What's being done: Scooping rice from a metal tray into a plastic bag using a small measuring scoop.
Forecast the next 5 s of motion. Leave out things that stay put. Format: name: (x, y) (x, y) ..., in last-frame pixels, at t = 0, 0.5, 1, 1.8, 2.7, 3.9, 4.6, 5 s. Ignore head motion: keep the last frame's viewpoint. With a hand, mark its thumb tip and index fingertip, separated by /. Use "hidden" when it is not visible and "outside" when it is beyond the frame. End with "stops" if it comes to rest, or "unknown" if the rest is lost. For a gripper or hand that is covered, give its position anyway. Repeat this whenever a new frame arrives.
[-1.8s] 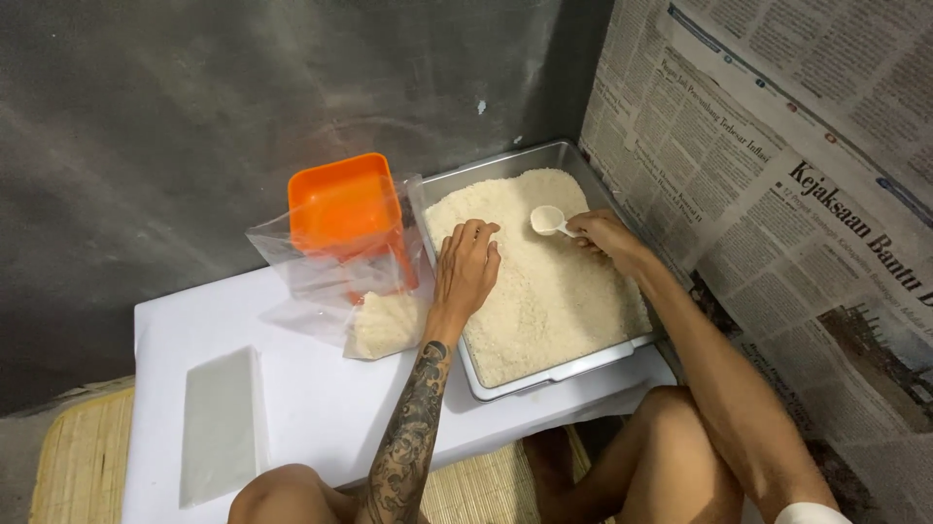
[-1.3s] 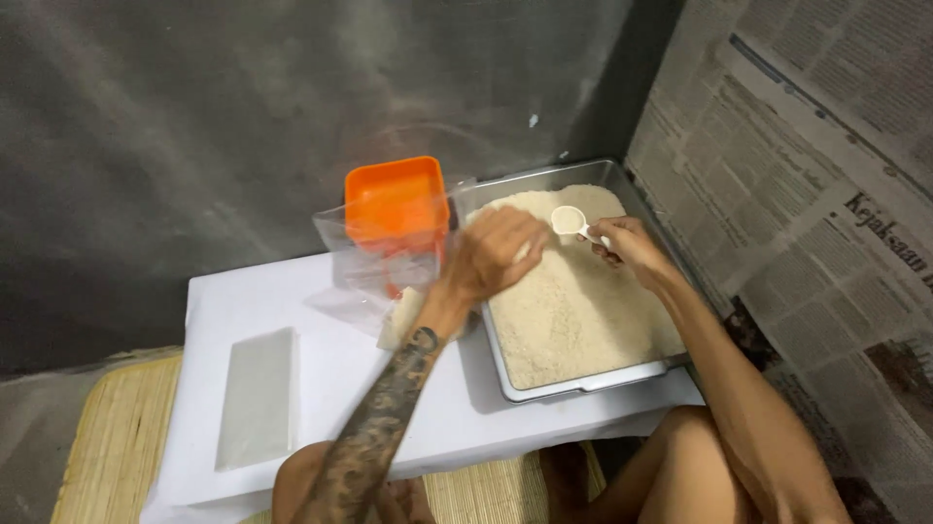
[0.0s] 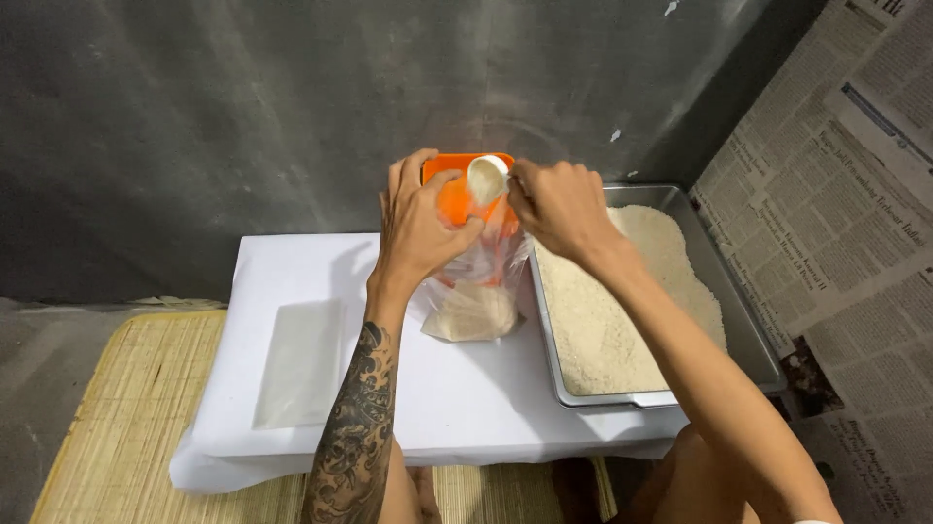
white measuring scoop: (490, 178) (476, 183) (594, 164) (657, 261) (655, 237) (489, 179) (479, 196) (480, 191)
clear plastic bag with rice: (472, 277) (474, 275) (498, 274) (498, 274) (498, 274) (478, 276) stops
left hand: (475, 225)/(459, 179) (474, 223)/(458, 173) (523, 214)/(507, 181) (603, 264)/(615, 241) (614, 264)/(625, 238) (486, 250)/(460, 197) (480, 244)/(453, 189) (480, 243)/(452, 193)
right hand: (518, 190)/(522, 185) (509, 196)/(512, 199) (623, 187)/(621, 181) (668, 275)/(673, 284) (675, 245)/(674, 256) (523, 183)/(509, 199) (512, 216)/(510, 216) (514, 214)/(516, 214)

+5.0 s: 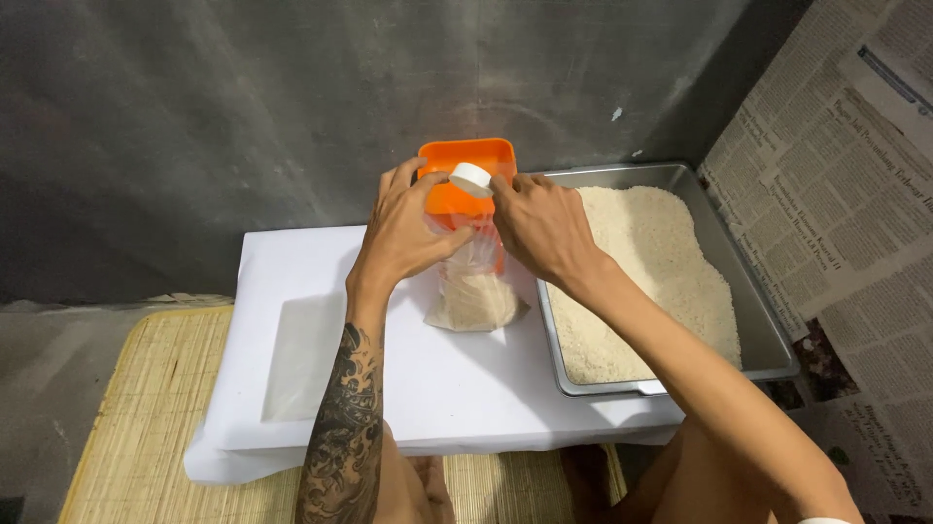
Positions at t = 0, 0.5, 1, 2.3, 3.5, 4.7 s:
white measuring scoop: (472, 179) (515, 133) (534, 144) (566, 136) (576, 147) (557, 153)
left hand: (473, 234)/(444, 182) (444, 208)/(442, 175) (413, 215)/(417, 210) (422, 216)/(412, 204) (418, 251)/(421, 220) (407, 220)/(413, 226)
right hand: (508, 201)/(510, 202) (518, 175)/(521, 168) (508, 196)/(523, 194) (543, 174)/(543, 178) (539, 212)/(554, 199) (526, 203)/(536, 201)

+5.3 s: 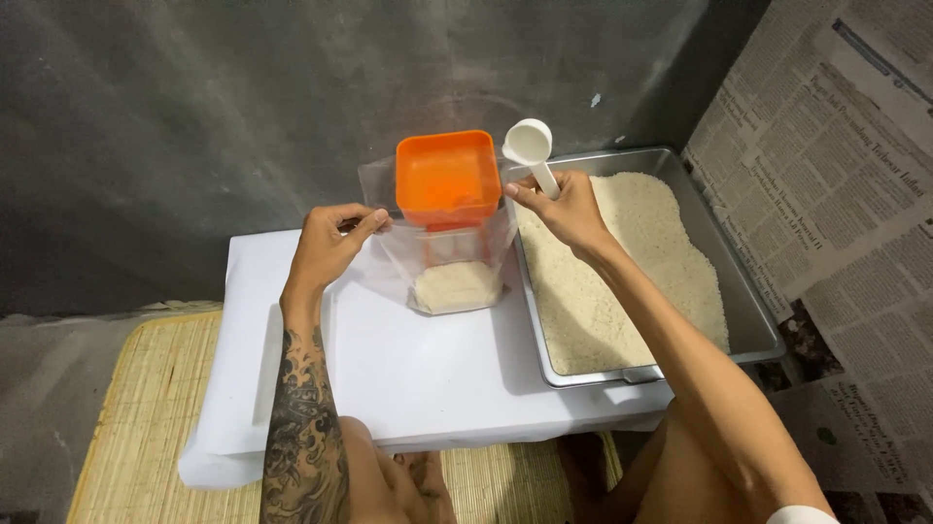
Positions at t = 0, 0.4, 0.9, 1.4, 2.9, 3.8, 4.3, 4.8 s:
white measuring scoop: (531, 146) (613, 135) (658, 196) (614, 245) (665, 221) (662, 231) (658, 213) (643, 201)
left hand: (384, 217)/(387, 221) (384, 168)/(345, 137) (592, 216)/(598, 201) (569, 230)/(577, 212) (580, 250)/(580, 237) (578, 253)/(578, 238) (576, 251)/(577, 240) (602, 239)/(619, 228)
right hand: (505, 188)/(515, 190) (616, 159)/(612, 174) (670, 219)/(672, 231) (648, 256)/(632, 248) (686, 247)/(684, 254) (673, 245)/(679, 252) (669, 227)/(689, 236) (664, 204)/(665, 223)

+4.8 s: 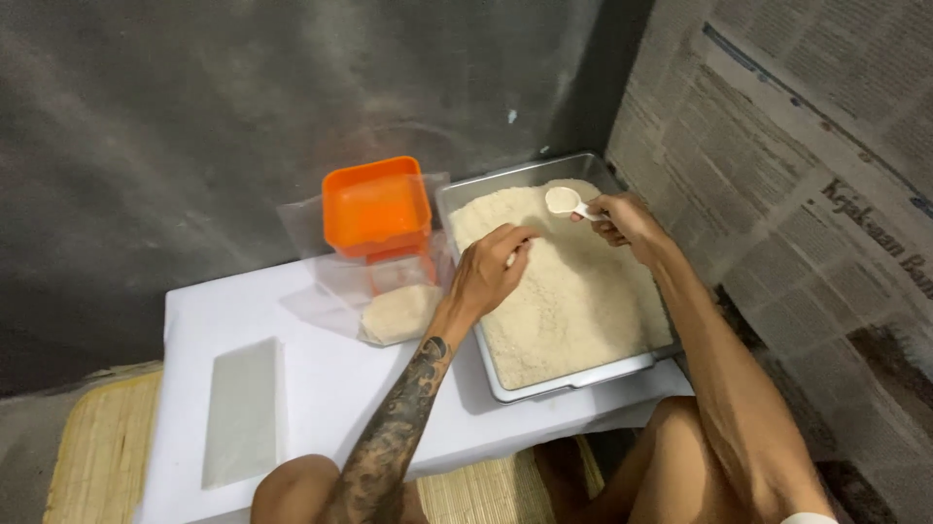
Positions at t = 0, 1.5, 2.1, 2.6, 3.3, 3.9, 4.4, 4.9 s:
white measuring scoop: (566, 202) (466, 150) (381, 193) (385, 192) (374, 197) (494, 139) (576, 224) (562, 222)
left hand: (524, 247)/(539, 234) (354, 224)/(353, 228) (353, 235)/(351, 236) (342, 222)/(340, 227) (328, 210)/(343, 232) (345, 196)/(337, 195) (535, 243)/(526, 240) (526, 234)/(524, 239)
right hand: (585, 204)/(589, 221) (502, 161)/(489, 173) (416, 189)/(416, 215) (414, 203)/(417, 195) (412, 212)/(412, 206) (527, 173)/(518, 164) (592, 233)/(594, 240) (580, 231)/(586, 233)

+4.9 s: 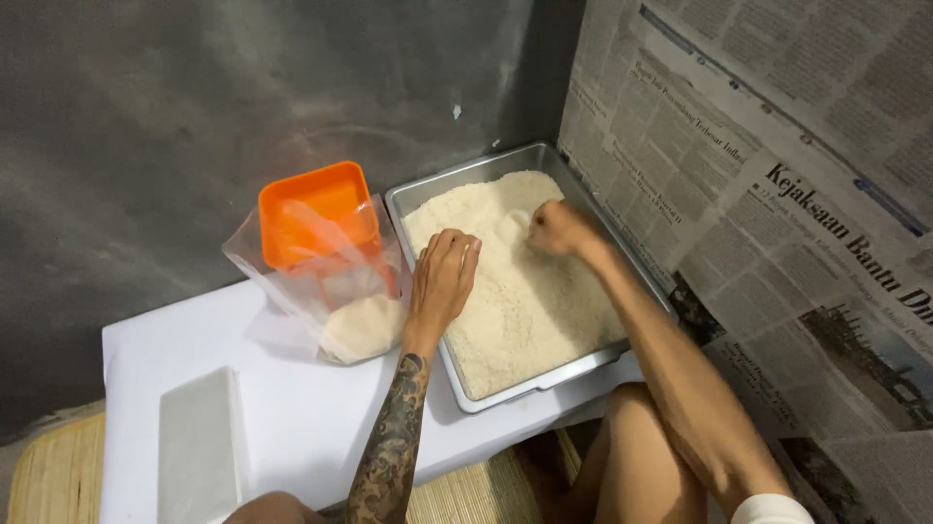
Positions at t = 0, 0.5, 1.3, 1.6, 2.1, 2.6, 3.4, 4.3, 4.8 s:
white measuring scoop: (519, 223) (527, 229) (490, 202) (421, 170) (277, 201) (259, 224) (515, 173) (479, 236) (533, 260)
left hand: (478, 243)/(478, 246) (476, 241)/(475, 247) (370, 214)/(370, 204) (181, 222)/(215, 220) (171, 236)/(214, 203) (163, 241)/(215, 202) (441, 243)/(442, 215) (467, 242)/(458, 225) (465, 242)/(455, 230)
right hand: (537, 232)/(544, 232) (547, 231)/(548, 243) (512, 208)/(518, 221) (451, 179)/(452, 196) (314, 209)/(328, 209) (310, 238)/(312, 233) (538, 194)/(541, 185) (510, 235)/(503, 230) (553, 256)/(551, 254)

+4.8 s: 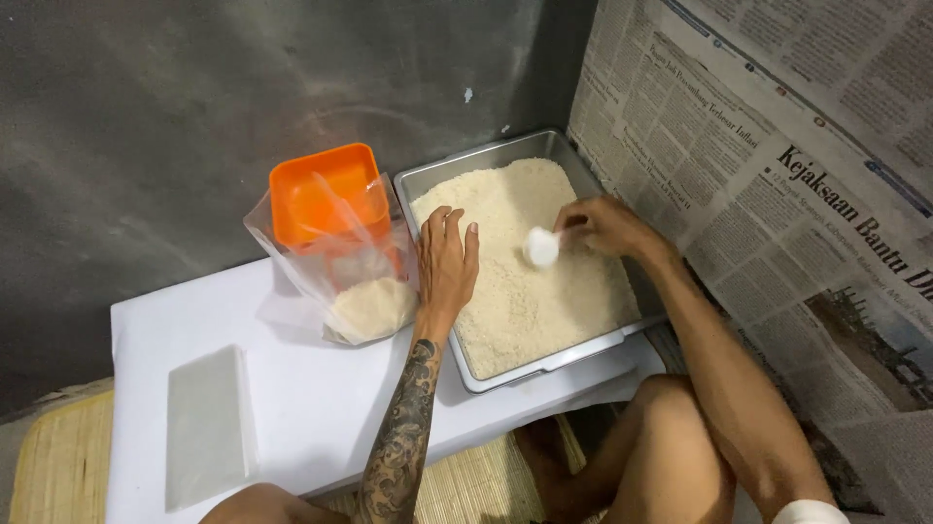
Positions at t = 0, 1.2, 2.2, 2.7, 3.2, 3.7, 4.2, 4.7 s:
white measuring scoop: (542, 246) (592, 289) (561, 198) (543, 200) (540, 210) (531, 216) (526, 200) (403, 155)
left hand: (476, 226)/(465, 214) (477, 230)/(467, 210) (480, 231)/(471, 216) (480, 229)/(473, 218) (482, 230)/(474, 223) (481, 228)/(473, 222) (474, 208)/(471, 191) (139, 198)/(174, 164)
right hand: (563, 242)/(561, 240) (606, 248)/(599, 266) (579, 230)/(580, 227) (557, 212)/(554, 233) (554, 223)/(562, 227) (547, 224)/(545, 235) (545, 206)/(542, 219) (428, 160)/(428, 182)

